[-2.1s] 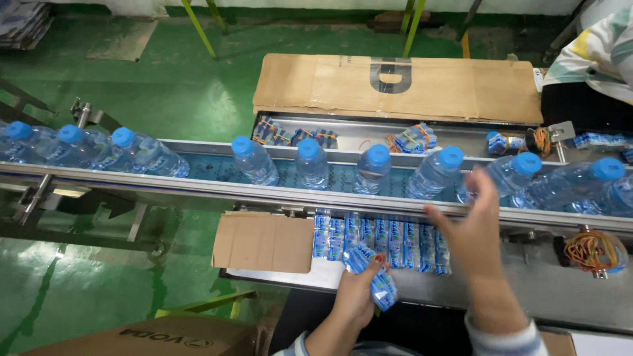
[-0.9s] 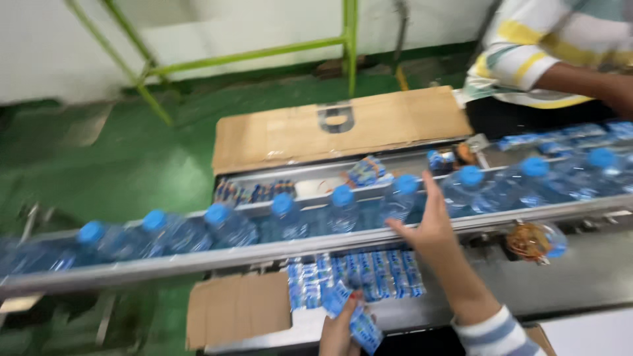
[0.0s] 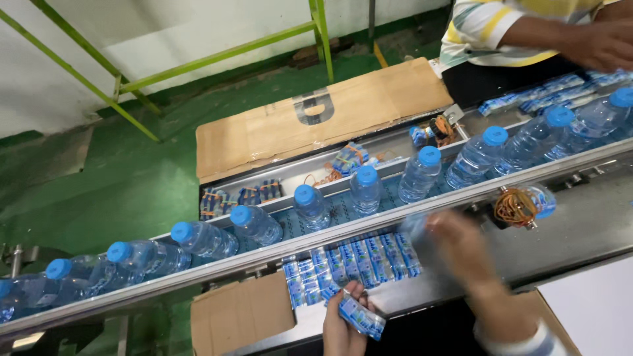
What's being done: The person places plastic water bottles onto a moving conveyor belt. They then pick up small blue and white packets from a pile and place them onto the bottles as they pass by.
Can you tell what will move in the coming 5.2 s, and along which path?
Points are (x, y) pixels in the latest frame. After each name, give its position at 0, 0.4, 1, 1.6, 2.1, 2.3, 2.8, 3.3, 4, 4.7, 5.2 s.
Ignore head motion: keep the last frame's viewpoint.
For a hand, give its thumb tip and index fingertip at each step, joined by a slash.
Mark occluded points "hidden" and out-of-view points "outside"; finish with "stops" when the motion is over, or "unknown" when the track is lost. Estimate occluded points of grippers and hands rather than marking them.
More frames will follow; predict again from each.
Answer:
bunch of blue and white label sleeves: (356, 312) (355, 307) (354, 306) (362, 310) (361, 310) (362, 311) (349, 306) (352, 312) (355, 315) (348, 302) (340, 305)
blue and white label sleeve: (415, 230) (393, 179) hidden hidden hidden hidden hidden hidden hidden hidden hidden
blue and white label sleeve: hidden hidden hidden (429, 188) (352, 199) (338, 204) (269, 245) (269, 245) (269, 245) hidden hidden
blue and white label sleeve: hidden hidden hidden hidden hidden hidden hidden hidden hidden (342, 182) (295, 214)
left hand: (342, 288)/(355, 283) (343, 286)/(355, 283) (355, 284)/(349, 276) (352, 287)/(362, 282) (351, 287)/(360, 281) (351, 287)/(359, 281) (339, 285)/(346, 281) (341, 289)/(351, 285) (353, 290)/(357, 286) (338, 279)/(349, 272) (328, 282)/(338, 275)
right hand: (434, 226)/(422, 228) (388, 189)/(410, 162) (367, 294)/(368, 293) (451, 181)/(450, 191) (360, 198)/(379, 158) (349, 201)/(366, 159) (437, 342)/(452, 341) unknown

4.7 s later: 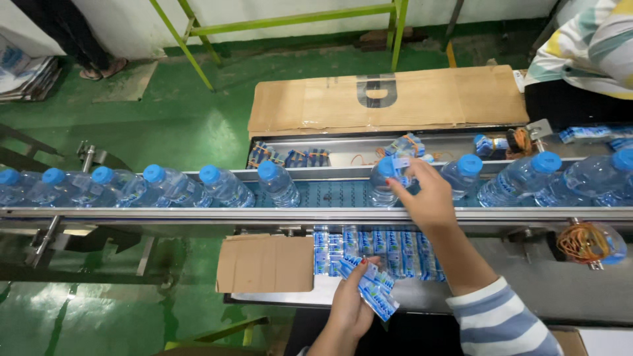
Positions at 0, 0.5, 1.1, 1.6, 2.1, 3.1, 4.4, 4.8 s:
bunch of blue and white label sleeves: (371, 286) (361, 286) (333, 283) (250, 196) (204, 200) (383, 284) (393, 290) (405, 294)
blue and white label sleeve: (399, 169) (344, 188) (301, 195) (263, 191) (224, 191) hidden hidden hidden
blue and white label sleeve: hidden hidden hidden (471, 187) (569, 178) hidden hidden hidden
blue and white label sleeve: hidden hidden hidden hidden hidden hidden (416, 282) (560, 166)
left hand: (366, 262)/(378, 259) (356, 262)/(367, 259) (333, 262)/(337, 256) (280, 198)/(241, 186) (233, 193)/(202, 199) (396, 264)/(389, 259) (397, 267)/(399, 264) (402, 269)/(412, 266)
right hand: (391, 181)/(402, 168) (338, 199)/(350, 158) (339, 270)/(341, 257) (498, 187)/(489, 193) (565, 170)/(562, 174) (409, 286)/(408, 277) (434, 285)/(430, 277) (574, 168)/(574, 182)

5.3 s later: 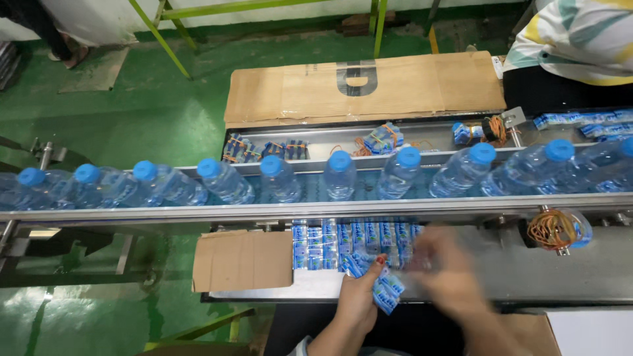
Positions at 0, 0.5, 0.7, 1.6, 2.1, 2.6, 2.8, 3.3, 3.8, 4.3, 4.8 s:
bunch of blue and white label sleeves: (376, 280) (383, 285) (383, 285) (384, 293) (381, 293) (374, 289) (376, 290) (366, 286) (363, 285) (357, 286) (356, 286)
blue and white label sleeve: hidden (622, 164) (536, 162) hidden hidden hidden hidden hidden hidden hidden hidden
blue and white label sleeve: hidden hidden hidden (409, 276) (409, 282) (386, 283) (394, 279) (387, 284) (381, 287) (375, 287) (372, 286)
left hand: (382, 260)/(381, 253) (378, 260)/(390, 259) (381, 260)/(392, 260) (392, 270)/(385, 268) (386, 269)/(383, 267) (375, 259)/(378, 258) (377, 264)/(382, 256) (376, 271)/(376, 253) (373, 272)/(370, 256) (366, 274)/(364, 262) (365, 265)/(359, 269)
right hand: (410, 261)/(421, 244) (629, 170)/(611, 177) (544, 158)/(567, 167) (419, 280)/(415, 278) (417, 279)/(412, 285) (396, 284)/(394, 282) (404, 276)/(398, 277) (395, 288)/(394, 289) (390, 291)/(392, 296) (385, 291)/(389, 297) (383, 293)/(383, 295)

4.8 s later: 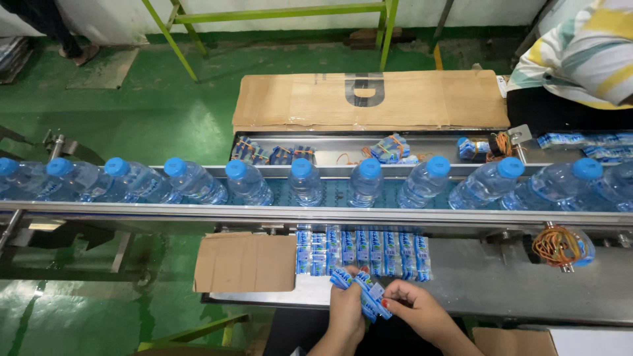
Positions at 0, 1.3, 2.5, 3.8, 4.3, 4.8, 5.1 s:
bunch of blue and white label sleeves: (357, 294) (355, 296) (373, 302) hidden hidden (366, 289) (352, 286)
blue and white label sleeve: (373, 294) (371, 296) (459, 181) hidden hidden hidden hidden
left hand: (366, 273)/(360, 277) (365, 275)/(357, 284) (370, 275)/(383, 271) unknown
right hand: (383, 302)/(384, 304) (381, 306)/(380, 308) (445, 186)/(484, 162) unknown

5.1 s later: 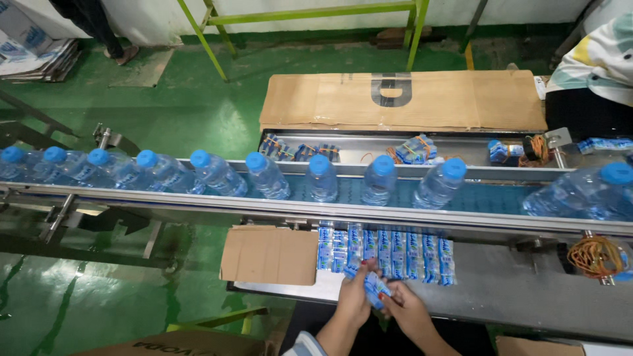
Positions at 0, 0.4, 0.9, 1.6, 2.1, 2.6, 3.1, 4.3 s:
left hand: (366, 263)/(375, 262) (366, 265)/(371, 269) (369, 266)/(374, 274) (374, 274)/(375, 276) (379, 283)/(380, 276) (380, 284)/(375, 278) (381, 284)/(374, 277) (353, 265)/(364, 267)
right hand: (380, 296)/(382, 294) (379, 297)/(381, 288) (381, 297)/(381, 293) (383, 297)/(382, 294) (385, 300)/(383, 292) (378, 306)/(377, 303) (383, 300)/(385, 303) (334, 167)/(339, 169)

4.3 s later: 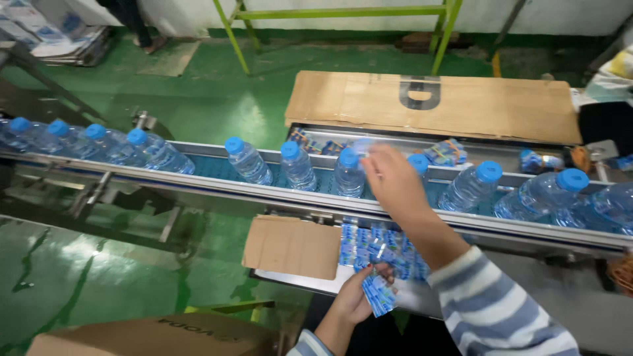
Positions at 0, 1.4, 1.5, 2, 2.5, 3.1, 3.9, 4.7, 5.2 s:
bunch of blue and white label sleeves: (379, 292) (321, 260) (321, 261) (312, 263) (304, 267) (304, 264) (322, 264) (322, 262) (342, 266)
blue and white label sleeve: hidden (377, 175) (368, 150) (321, 138) (279, 164) (241, 165) hidden hidden hidden
blue and white label sleeve: hidden hidden hidden hidden hidden hidden hidden (319, 174) (286, 172)
left hand: (372, 265)/(383, 267) (312, 243)/(321, 235) (312, 242)/(322, 235) (303, 246)/(313, 237) (293, 251)/(303, 242) (305, 248)/(302, 246) (319, 245)/(325, 243) (316, 243)/(326, 236) (336, 243)/(343, 240)
right hand: (367, 164)/(371, 167) (376, 175)/(374, 190) (370, 153)/(374, 170) (321, 142)/(324, 146) (267, 163)/(278, 147) (317, 258)/(316, 259) (316, 204)/(348, 163) (306, 186)/(328, 144) (383, 243)/(378, 244)

